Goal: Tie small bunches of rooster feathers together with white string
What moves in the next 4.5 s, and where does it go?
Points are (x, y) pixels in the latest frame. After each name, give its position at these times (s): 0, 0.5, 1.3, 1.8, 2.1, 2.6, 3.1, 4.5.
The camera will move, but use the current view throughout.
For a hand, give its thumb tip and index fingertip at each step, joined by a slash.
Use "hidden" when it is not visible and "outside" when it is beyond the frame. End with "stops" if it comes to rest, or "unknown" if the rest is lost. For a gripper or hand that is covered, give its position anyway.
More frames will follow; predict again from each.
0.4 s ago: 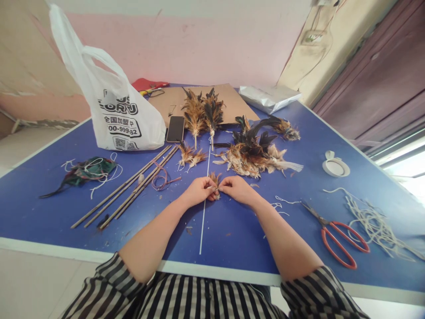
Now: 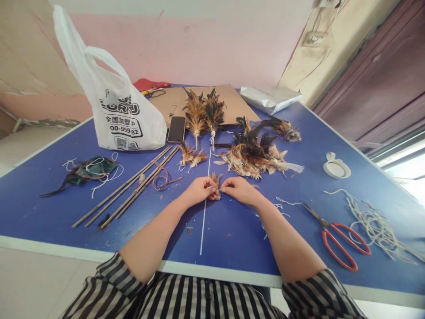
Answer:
small brown feather bunch: (215, 187) (215, 187) (216, 183) (212, 181) (216, 174) (211, 172) (223, 171) (218, 171)
short piece of white string: hidden (221, 187) hidden hidden hidden (234, 172) (236, 169) (219, 186)
left hand: (219, 189)/(216, 188) (219, 189)/(216, 189) (214, 183)/(210, 181) (218, 190)/(215, 191) (218, 186)/(216, 187) (214, 181)/(212, 185) (219, 176)/(216, 174) (226, 189)/(227, 194)
right hand: (224, 190)/(222, 193) (227, 188)/(224, 187) (222, 190)/(221, 190) (218, 187)/(219, 187) (220, 185)/(221, 186) (238, 171)/(240, 171) (243, 170)/(245, 171) (223, 184)/(223, 183)

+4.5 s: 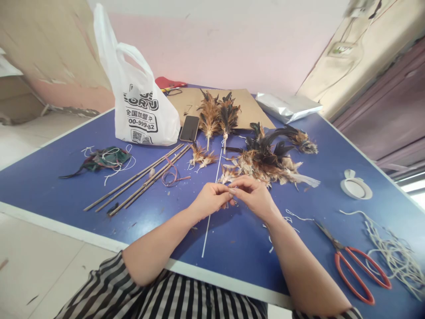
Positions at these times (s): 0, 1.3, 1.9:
right hand: (234, 189)/(233, 187) (236, 195)/(234, 196) (237, 195)/(235, 192)

